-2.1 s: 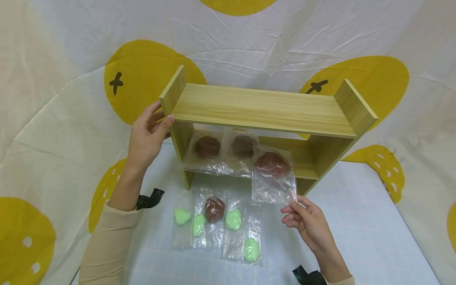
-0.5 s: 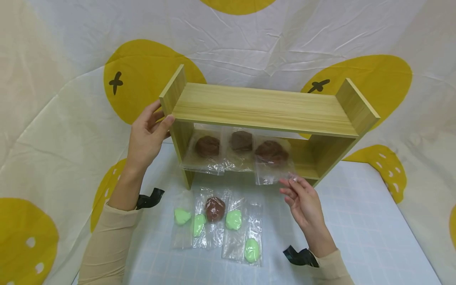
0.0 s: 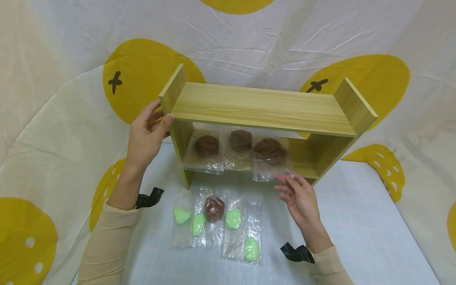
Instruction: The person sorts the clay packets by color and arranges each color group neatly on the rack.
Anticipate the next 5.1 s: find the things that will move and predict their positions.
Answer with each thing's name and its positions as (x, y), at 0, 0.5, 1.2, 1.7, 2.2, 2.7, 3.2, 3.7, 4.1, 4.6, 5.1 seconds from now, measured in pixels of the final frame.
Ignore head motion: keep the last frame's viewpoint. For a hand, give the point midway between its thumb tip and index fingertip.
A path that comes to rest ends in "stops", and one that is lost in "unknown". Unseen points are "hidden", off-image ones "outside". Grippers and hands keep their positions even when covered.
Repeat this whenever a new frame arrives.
brown clay packet: (214, 213) (214, 213) (214, 213) (214, 213) (214, 213) (214, 213) (214, 214) (215, 212) (224, 198) (238, 189) (252, 194)
right hand: (287, 175) (288, 189) (263, 199) (241, 186) (233, 184) (228, 190) (227, 193) (226, 187) (242, 181) (266, 175) (283, 181)

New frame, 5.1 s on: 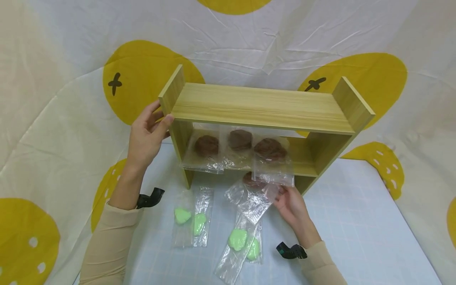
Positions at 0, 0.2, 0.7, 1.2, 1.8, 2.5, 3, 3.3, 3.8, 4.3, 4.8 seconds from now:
brown clay packet: (252, 193) (258, 202) (259, 212) (257, 212) (259, 214) (267, 218) (299, 223) (309, 216) (302, 182) (295, 168) (298, 166)
right hand: (283, 180) (286, 187) (281, 198) (275, 204) (272, 210) (280, 212) (313, 213) (325, 205) (319, 174) (309, 164) (322, 174)

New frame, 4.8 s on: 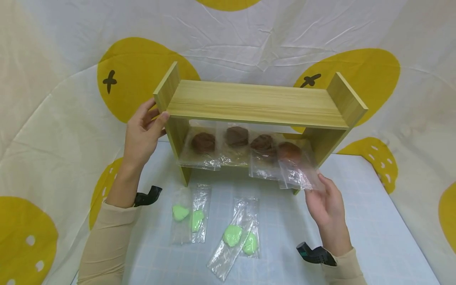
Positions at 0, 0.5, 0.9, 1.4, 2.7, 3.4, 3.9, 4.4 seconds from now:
brown clay packet: (294, 162) (293, 166) (293, 162) (297, 158) (293, 150) stops
right hand: (317, 169) (304, 181) (301, 180) (306, 170) (303, 175) (290, 187) (269, 209) (260, 216)

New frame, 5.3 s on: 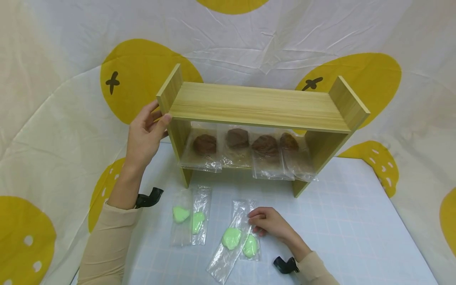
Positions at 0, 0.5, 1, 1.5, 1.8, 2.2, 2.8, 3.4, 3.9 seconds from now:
green clay packet: (230, 241) (233, 240) (234, 237) (235, 237) (236, 237) (233, 226) (239, 205) (241, 175) (247, 128)
right hand: (248, 223) (249, 219) (248, 216) (248, 221) (249, 219) (253, 216) (267, 206) (270, 177) (280, 128)

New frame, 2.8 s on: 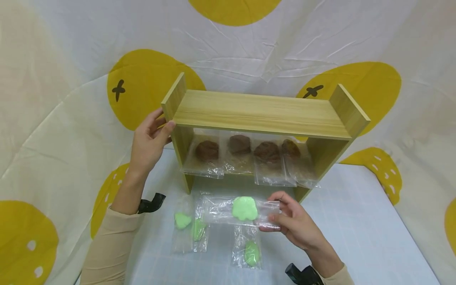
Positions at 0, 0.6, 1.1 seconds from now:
green clay packet: (241, 211) (244, 180) (249, 135)
right hand: (269, 212) (272, 183) (282, 135)

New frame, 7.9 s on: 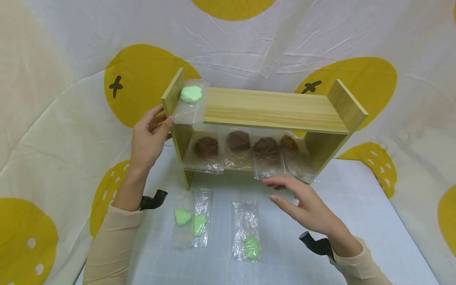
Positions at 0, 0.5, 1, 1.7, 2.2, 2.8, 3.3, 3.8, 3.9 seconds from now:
green leaf-shaped clay packet: (247, 234) (247, 234) (247, 234) (246, 235) (247, 235) (250, 227) (241, 226) stops
right hand: (268, 192) (268, 211) (265, 217) (256, 220) (253, 223) (257, 215) (251, 229) stops

